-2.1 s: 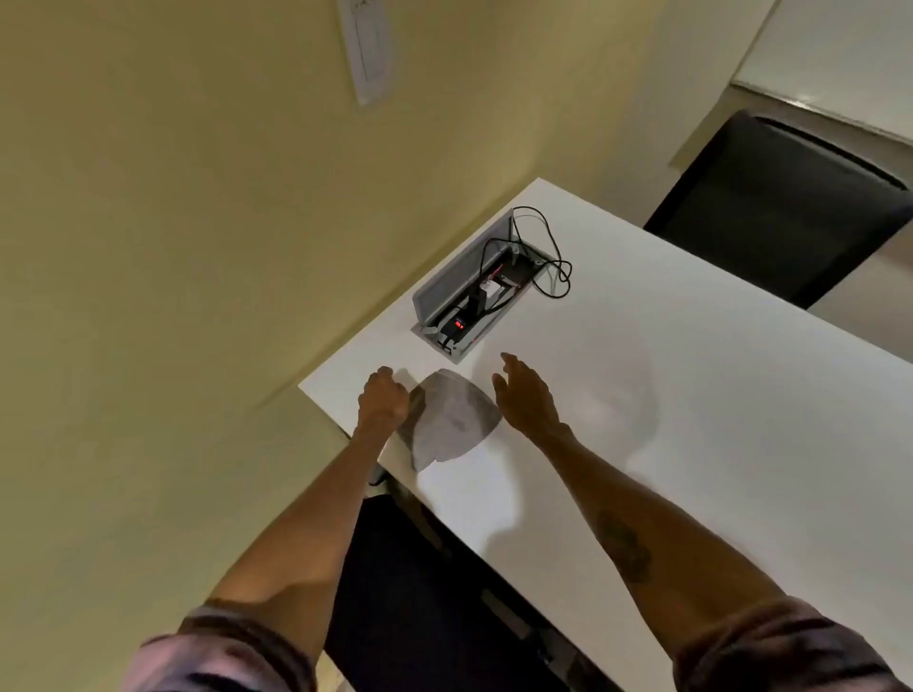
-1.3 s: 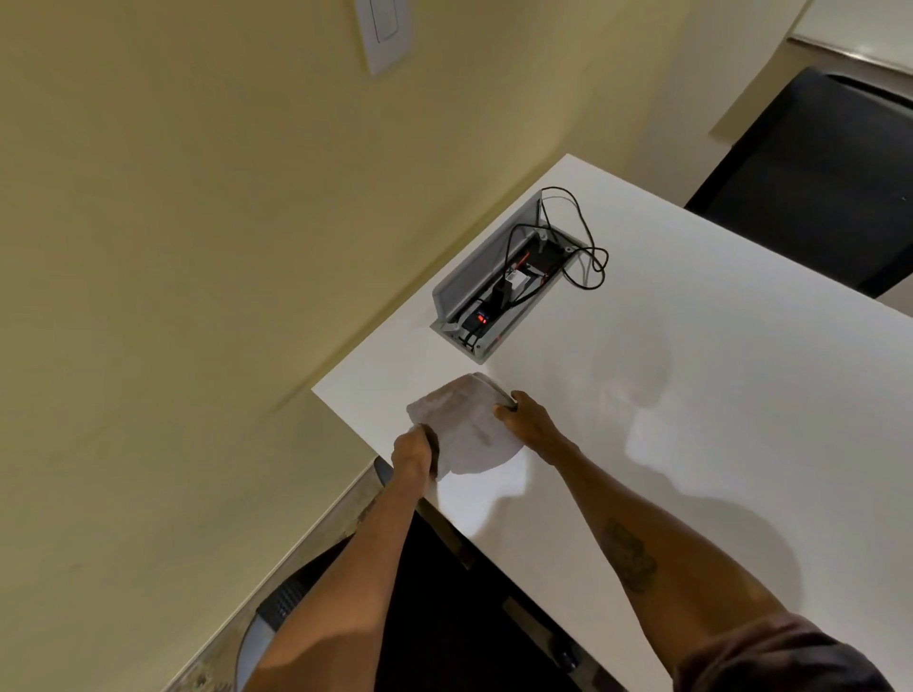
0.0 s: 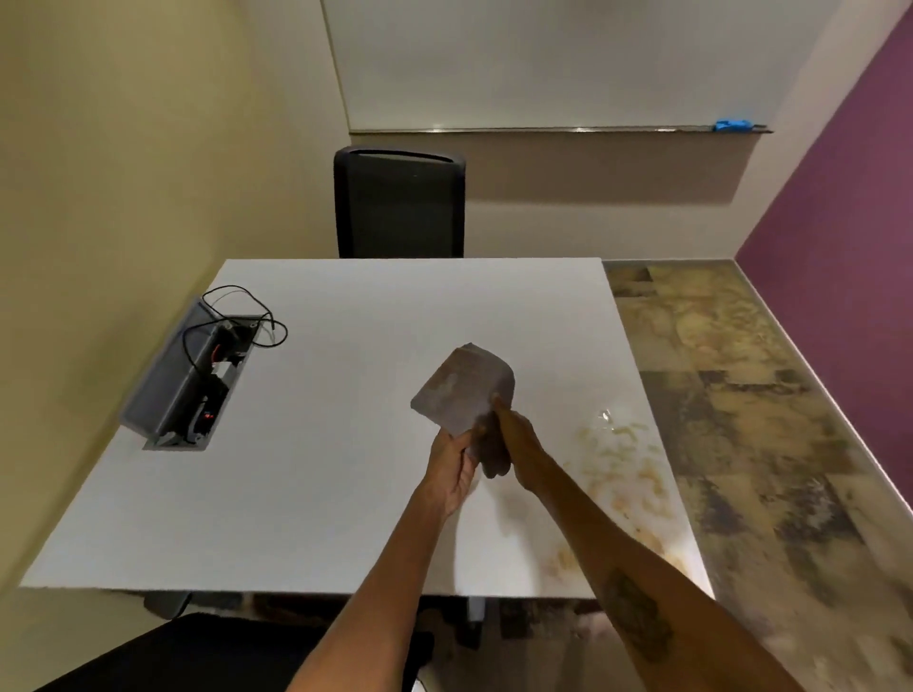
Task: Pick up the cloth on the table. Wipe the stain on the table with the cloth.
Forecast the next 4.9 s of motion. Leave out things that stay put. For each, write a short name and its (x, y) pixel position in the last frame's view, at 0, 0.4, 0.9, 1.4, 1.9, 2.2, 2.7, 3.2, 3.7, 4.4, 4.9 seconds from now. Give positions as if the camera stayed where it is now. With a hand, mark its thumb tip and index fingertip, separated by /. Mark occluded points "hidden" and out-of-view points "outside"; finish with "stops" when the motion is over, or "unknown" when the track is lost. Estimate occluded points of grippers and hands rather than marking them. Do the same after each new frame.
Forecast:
folded grey cloth: (469, 399) (625, 454) (704, 518) (718, 539) (680, 542) (682, 543) (688, 537) (669, 503) (648, 436) (624, 425) (642, 523)
left hand: (483, 425)/(492, 426) (572, 445)/(625, 454) (669, 533)/(675, 536) (556, 506)/(562, 505) (564, 485)/(544, 455) (547, 473)/(535, 442) (537, 477)/(525, 447) stops
right hand: (495, 394)/(480, 420) (661, 446)/(624, 470) (720, 512)/(713, 508) (706, 560)/(745, 537) (648, 541)/(679, 528) (654, 538)/(704, 522) (662, 529)/(696, 510) (649, 489)/(667, 471) (629, 429)/(642, 413) (611, 428)/(607, 400) (626, 527)/(619, 496)

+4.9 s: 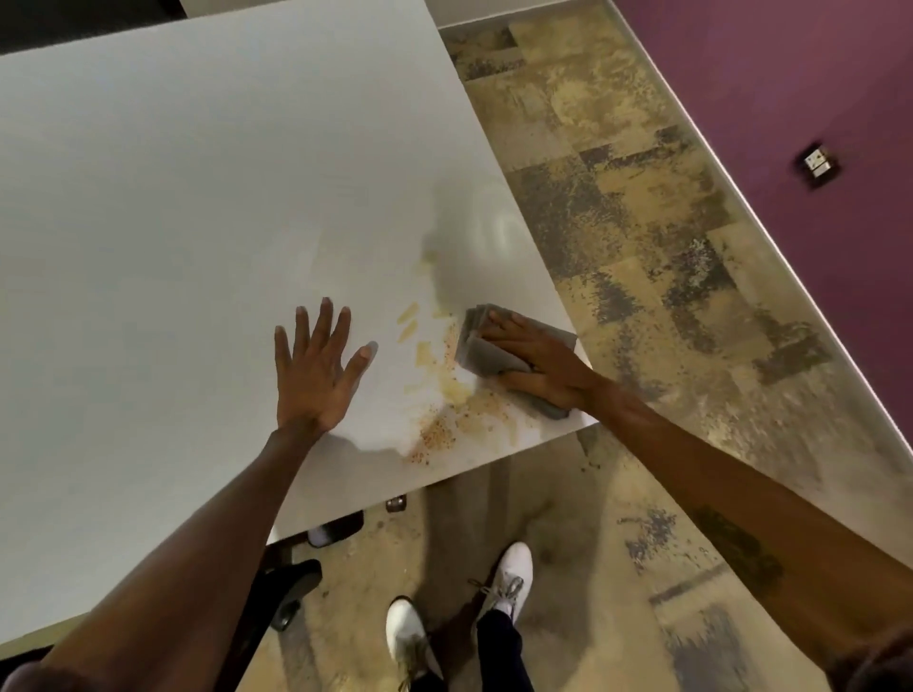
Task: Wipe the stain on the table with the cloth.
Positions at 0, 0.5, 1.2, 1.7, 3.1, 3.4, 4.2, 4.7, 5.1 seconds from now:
folded grey cloth: (514, 358) (500, 385) (428, 253) (444, 347) (398, 306) (392, 357) (410, 498) (415, 488) (501, 463)
left hand: (365, 345)/(343, 314) (368, 370)/(346, 325) (363, 367)/(345, 327) (331, 356)/(305, 323) (317, 389)/(305, 352) (295, 384)/(280, 352) (301, 393)/(289, 364) (319, 383)/(294, 351) (330, 368)/(302, 343)
right hand: (493, 372)/(480, 333) (474, 373)/(523, 344) (405, 253)/(418, 212) (428, 364)/(413, 323) (365, 306)/(385, 257) (373, 370)/(368, 322) (401, 545)/(368, 512) (398, 529)/(355, 514) (469, 481)/(456, 473)

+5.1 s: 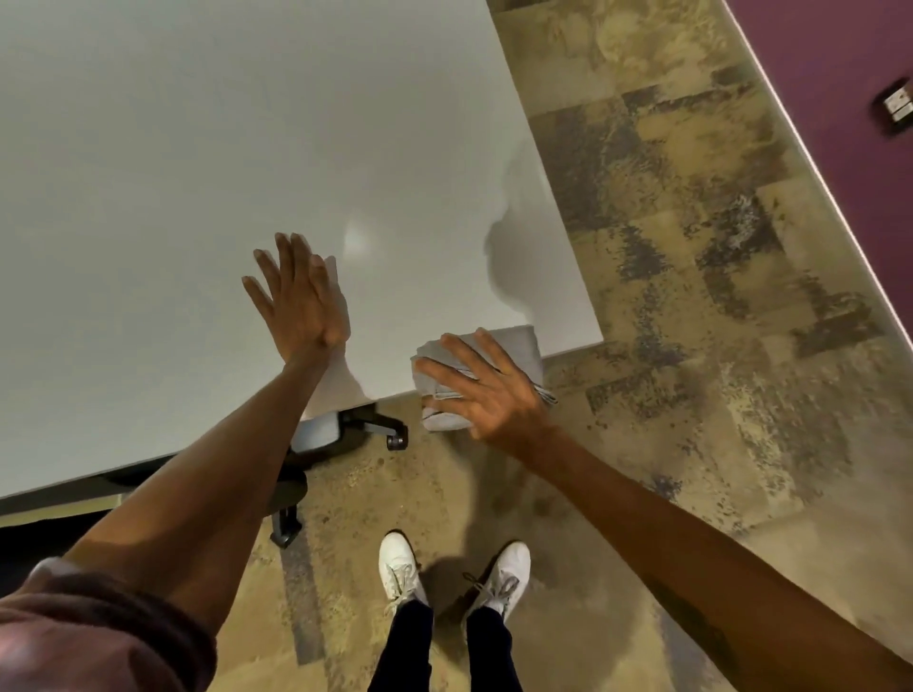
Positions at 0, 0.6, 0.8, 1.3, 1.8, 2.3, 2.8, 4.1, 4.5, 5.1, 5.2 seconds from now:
folded grey cloth: (478, 375) (605, 352) (671, 371) (605, 300) (592, 277) (577, 190) (532, 108) (381, 335) (425, 332) (501, 212) (510, 177)
left hand: (310, 266)/(286, 242) (348, 267)/(326, 242) (350, 264)/(328, 244) (358, 264)/(330, 241) (367, 259)/(330, 239) (374, 265)/(330, 244) (370, 255)/(332, 235) unknown
right hand: (443, 390)/(431, 381) (596, 369)/(553, 359) (634, 379)/(611, 346) (591, 263)/(579, 281) (591, 236)/(579, 240) (585, 149)/(567, 164) (538, 69)/(540, 63) (341, 329)/(366, 277) (422, 296)/(457, 285) (512, 161)/(552, 179) (515, 128)/(549, 146)

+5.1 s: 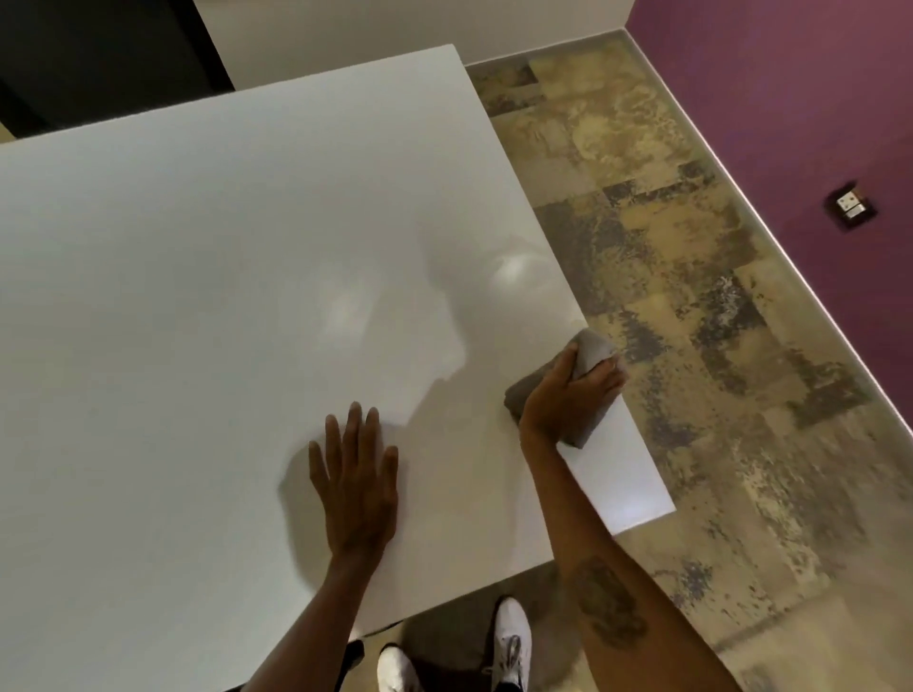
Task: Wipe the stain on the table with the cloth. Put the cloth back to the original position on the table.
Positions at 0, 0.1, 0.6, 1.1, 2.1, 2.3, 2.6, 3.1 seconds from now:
folded grey cloth: (564, 388) (566, 352) (523, 274) (479, 449) (3, 616) outside outside outside
left hand: (388, 450)/(367, 415) (386, 447)/(365, 414) (389, 445)/(364, 413) (372, 446)/(361, 414) outside outside outside outside
right hand: (574, 347)/(607, 355) (572, 314)/(598, 321) (505, 254)/(511, 240) (451, 456)/(452, 400) outside/(21, 535) outside outside outside

